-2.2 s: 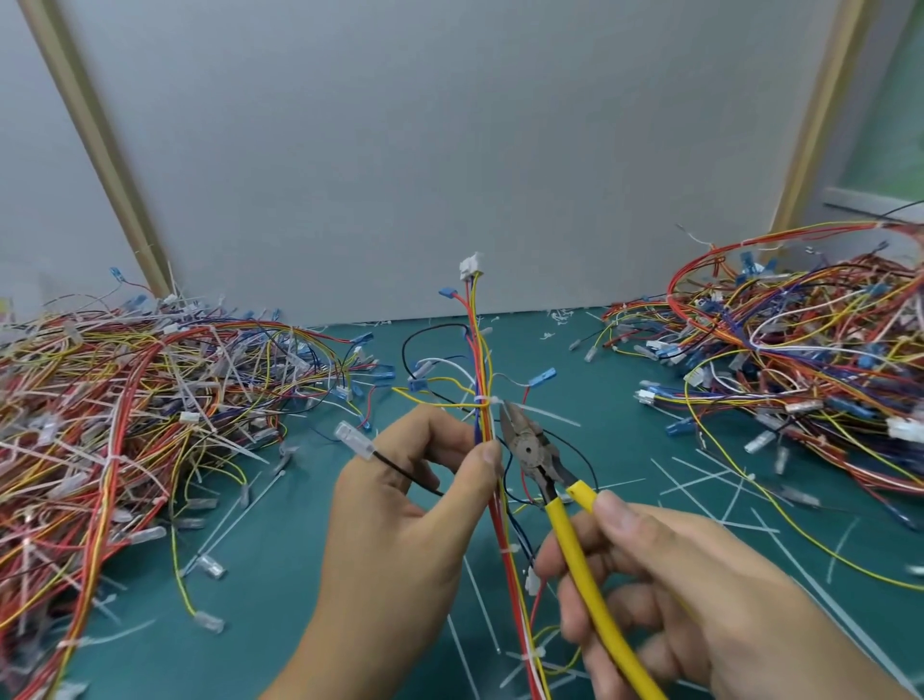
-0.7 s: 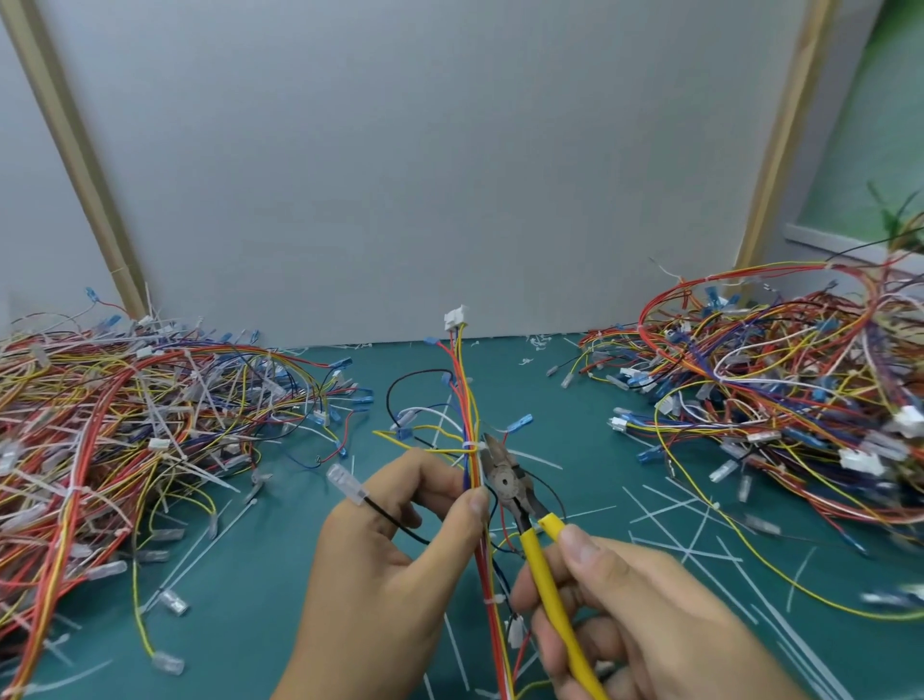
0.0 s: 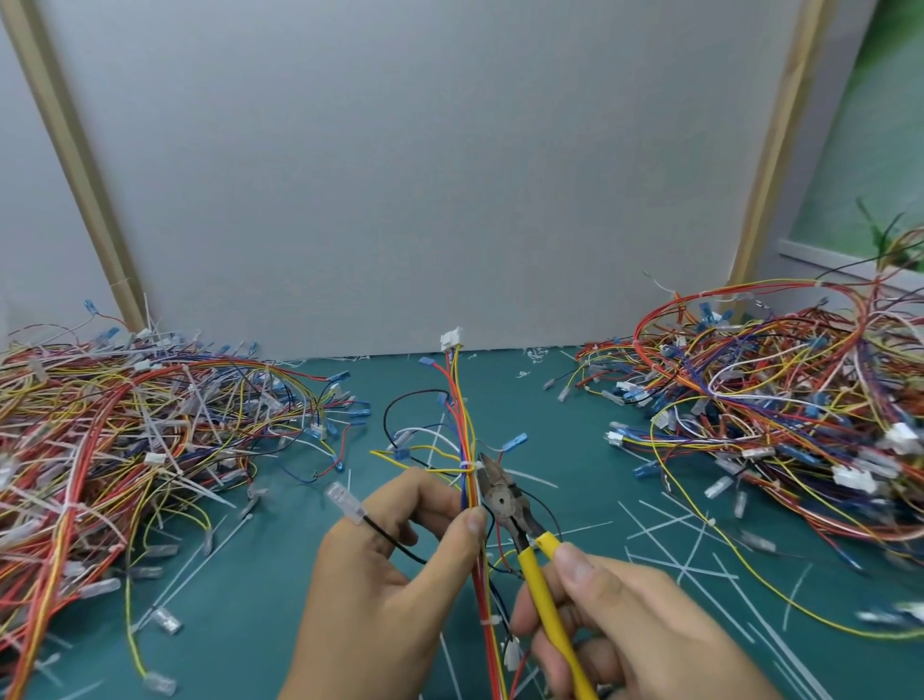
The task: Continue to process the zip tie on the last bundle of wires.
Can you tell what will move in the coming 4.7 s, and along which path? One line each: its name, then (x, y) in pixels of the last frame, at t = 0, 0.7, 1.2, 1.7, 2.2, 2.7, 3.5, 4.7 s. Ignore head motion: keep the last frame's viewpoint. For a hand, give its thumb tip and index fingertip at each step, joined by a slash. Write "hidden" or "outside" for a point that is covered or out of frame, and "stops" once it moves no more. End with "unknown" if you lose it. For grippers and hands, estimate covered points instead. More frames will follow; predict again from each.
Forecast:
yellow-handled cutting pliers: (536, 548) (552, 536) (608, 474) (649, 444) (629, 453) (600, 486) (599, 458) (521, 568)
multicolored zip-tied wire harness: (476, 534) (466, 535) (545, 539) (600, 563) (613, 573) (576, 581) (543, 599) (472, 620)
left hand: (484, 521)/(473, 528) (476, 507)/(467, 515) (510, 533)/(501, 561) (463, 592)/(504, 584) (466, 495)/(482, 497) (417, 458)/(424, 465) (366, 422)/(387, 426) (423, 466)/(431, 467)
right hand: (565, 559)/(497, 632) (567, 538)/(514, 626) (546, 549)/(535, 524) (610, 518)/(593, 488) (610, 525)/(581, 505) (569, 544)/(553, 528) (620, 464)/(559, 462) (570, 597)/(479, 577)

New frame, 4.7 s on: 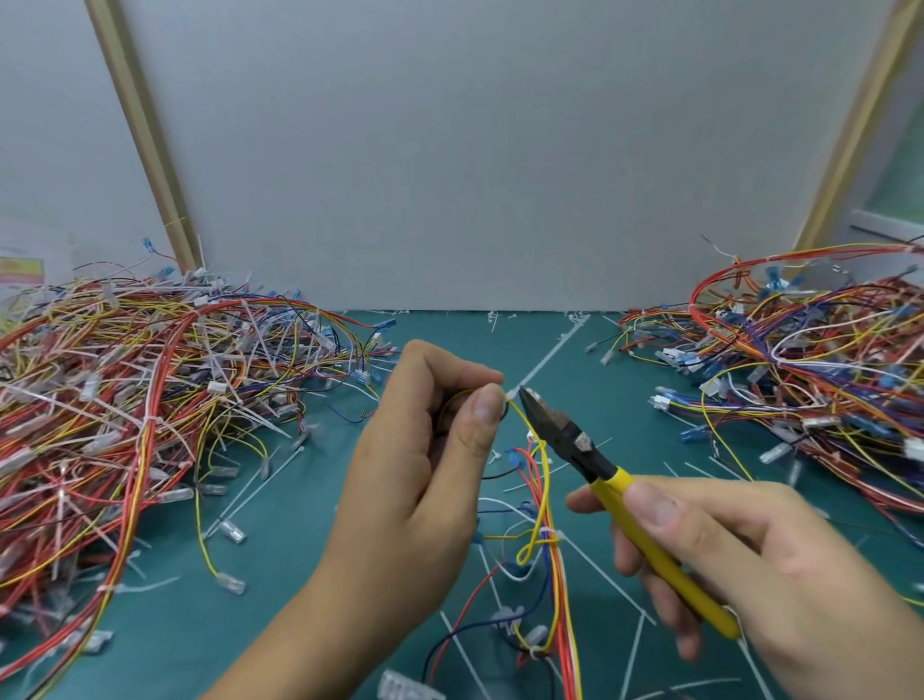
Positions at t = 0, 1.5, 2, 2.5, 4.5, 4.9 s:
yellow-handled cutting pliers: (614, 488) (649, 440) (656, 434) (728, 394) (667, 409) (632, 443)
multicolored zip-tied wire harness: (546, 541) (537, 552) (546, 506) (495, 450) (376, 351) (543, 474)
left hand: (500, 394)/(505, 397) (589, 571)/(491, 585) (549, 442)/(580, 456) (482, 424)/(503, 365) (379, 345)/(343, 321) (588, 512)/(573, 479)
right hand: (693, 503)/(554, 502) (649, 475)/(610, 498) (618, 513)/(590, 483) (706, 444)/(653, 418) (643, 464)/(631, 449) (583, 519)/(574, 475)

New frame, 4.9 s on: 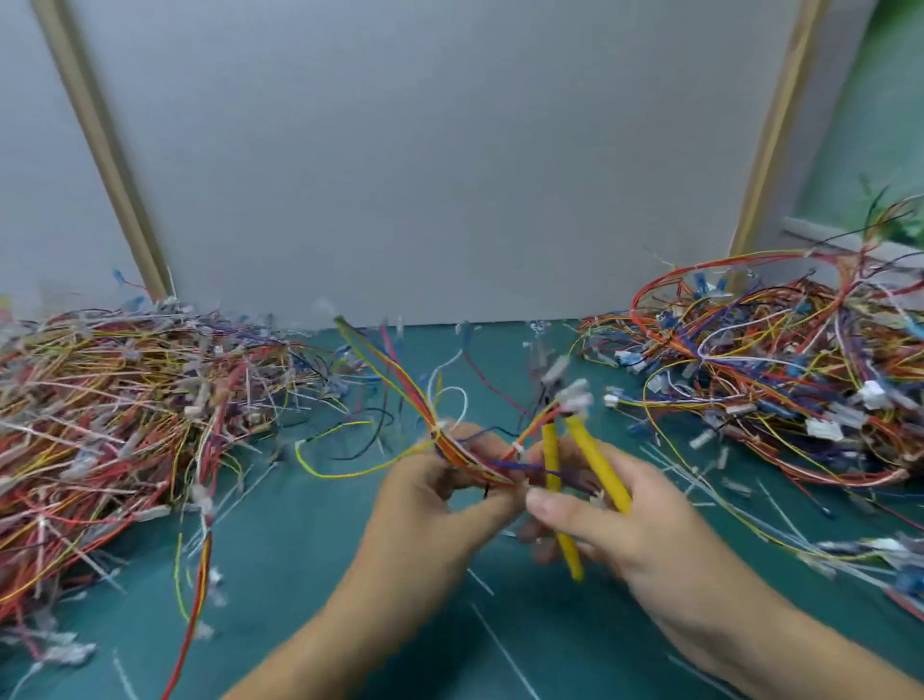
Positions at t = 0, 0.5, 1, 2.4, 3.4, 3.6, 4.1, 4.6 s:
yellow-handled cutting pliers: (564, 436) (618, 395) (654, 387) (679, 390) (644, 375) (632, 381) (627, 386) (600, 412)
multicolored zip-tied wire harness: (491, 469) (542, 422) (571, 398) (591, 385) (556, 409) (551, 414) (554, 436) (520, 513)
left hand: (531, 500)/(517, 471) (316, 332)/(371, 331) (325, 339)/(310, 275) (357, 349)/(421, 354) (491, 439)/(508, 434) (495, 423)/(491, 431) (541, 452)/(545, 452) (523, 458)/(524, 495)
right hand: (524, 505)/(518, 468) (587, 456)/(573, 431) (614, 432)/(601, 419) (639, 407)/(646, 404) (615, 446)/(579, 404) (608, 455)/(574, 415) (587, 478)/(566, 424) (573, 494)/(548, 454)

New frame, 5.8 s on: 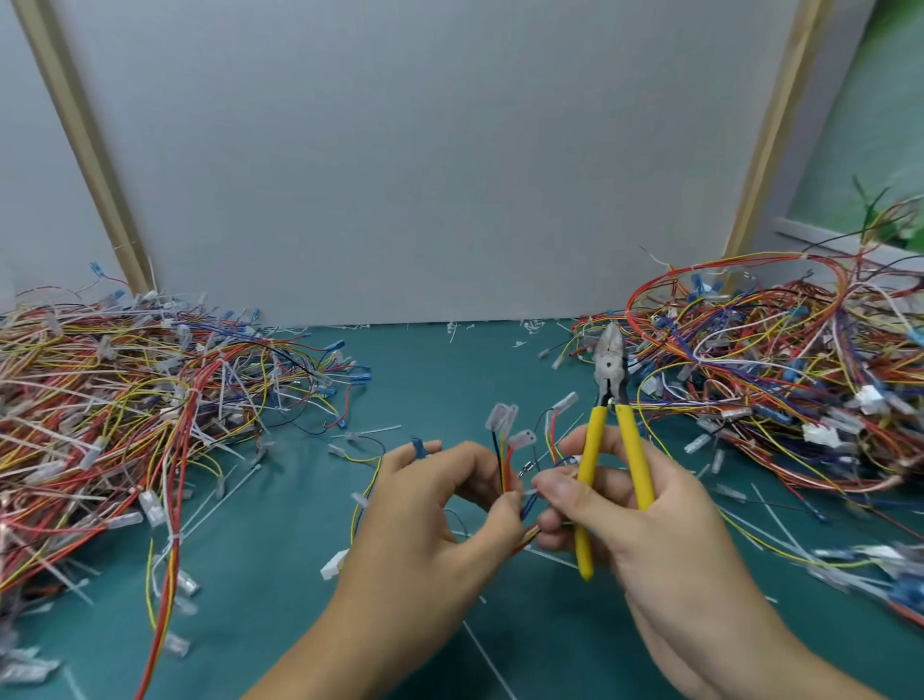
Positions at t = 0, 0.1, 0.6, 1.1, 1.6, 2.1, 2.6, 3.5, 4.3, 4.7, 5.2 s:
yellow-handled cutting pliers: (611, 419) (611, 412) (639, 392) (516, 484) (517, 483) (519, 483) (515, 488) (521, 486) (523, 488) (550, 452) outside
multicolored zip-tied wire harness: (523, 520) (521, 523) (504, 505) (428, 467) (424, 468) (428, 474) (437, 474) (444, 474) (467, 470) (447, 461) (539, 168)
left hand: (524, 496)/(506, 515) (520, 493)/(504, 507) (508, 494)/(496, 475) (449, 431)/(448, 428) (453, 431)/(449, 432) (463, 431)/(467, 427) (460, 441)/(464, 434) (466, 445)/(466, 437) (464, 448)/(464, 439) (433, 416)/(412, 425) (462, 226)/(450, 260)
right hand: (537, 481)/(555, 456) (537, 481)/(556, 456) (577, 439)/(578, 422) (524, 503)/(506, 513) (514, 498)/(507, 519) (512, 499)/(500, 515) (512, 504)/(506, 538) (520, 481)/(513, 526) (531, 497)/(525, 539) (546, 449)/(535, 500) (516, 683)/(475, 624)

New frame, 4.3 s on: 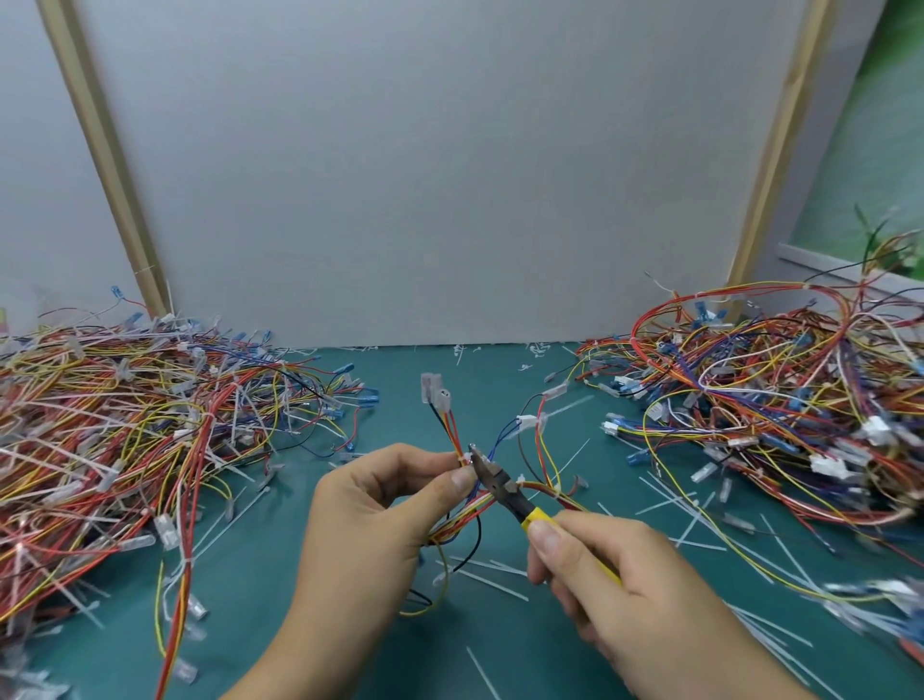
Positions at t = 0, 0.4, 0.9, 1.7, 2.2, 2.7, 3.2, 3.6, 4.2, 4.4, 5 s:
yellow-handled cutting pliers: (531, 517) (559, 481) outside (492, 693) (492, 693) (492, 693) hidden hidden hidden hidden hidden
multicolored zip-tied wire harness: (479, 502) (459, 492) (551, 234) hidden (900, 299) (817, 350) hidden hidden hidden hidden hidden
tangled pile of wire harnesses with untrimmed zip ties: (123, 440) (123, 440) (123, 440) (123, 440) (123, 440) (123, 440) (123, 440) outside outside outside outside
left hand: (473, 476)/(473, 467) (443, 443)/(422, 450) (474, 262)/(462, 294) (803, 14)/(792, 32) (726, 304)/(737, 307) (271, 421)/(286, 424) outside outside outside outside outside
right hand: (540, 528)/(533, 569) (555, 479)/(544, 529) outside/(483, 656) outside/(905, 1) outside (310, 410)/(328, 424) outside/(21, 470) outside/(31, 440) (10, 491)/outside (19, 488)/outside (36, 464)/(23, 467)

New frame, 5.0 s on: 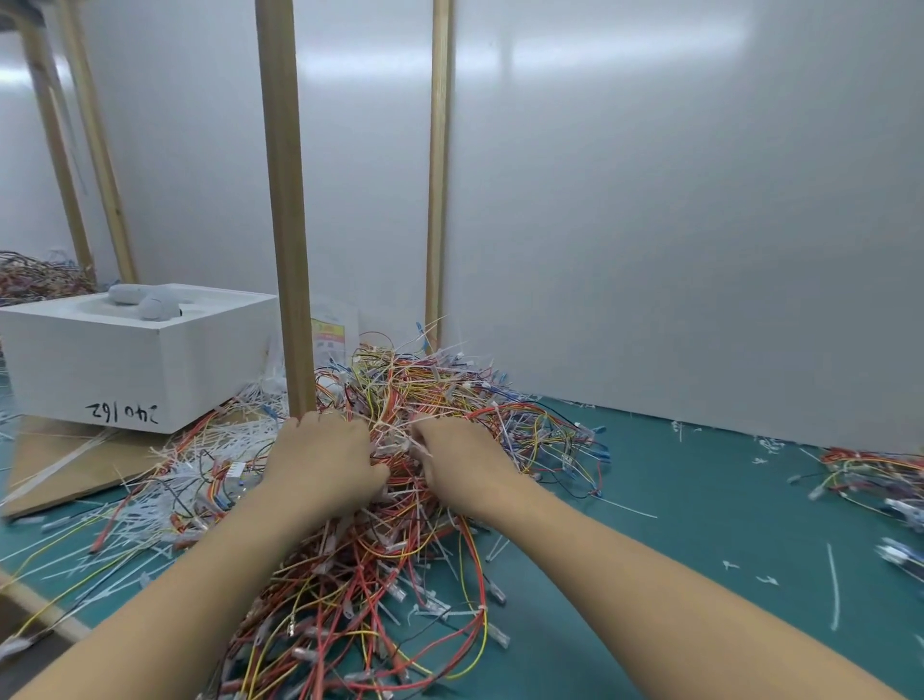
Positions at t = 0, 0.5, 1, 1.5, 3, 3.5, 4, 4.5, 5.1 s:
tangled pile of wire harnesses with untrimmed zip ties: (393, 476) (385, 474) (379, 483) (378, 485) (392, 492) (392, 492) (380, 489) (382, 488) (369, 496)
left hand: (386, 453)/(354, 447) (367, 362)/(360, 396) (376, 466)/(371, 487) (377, 467)/(379, 482) (402, 508)/(405, 516) (422, 494)/(426, 496) (331, 431)/(316, 434) (348, 430)/(329, 438) (387, 400)/(374, 357)
right hand: (423, 447)/(419, 448) (409, 462)/(414, 450) (426, 479)/(411, 464) (431, 486)/(419, 471) (439, 486)/(436, 489) (414, 441)/(441, 462) (424, 398)/(441, 426) (409, 477)/(433, 479) (393, 452)/(423, 459)

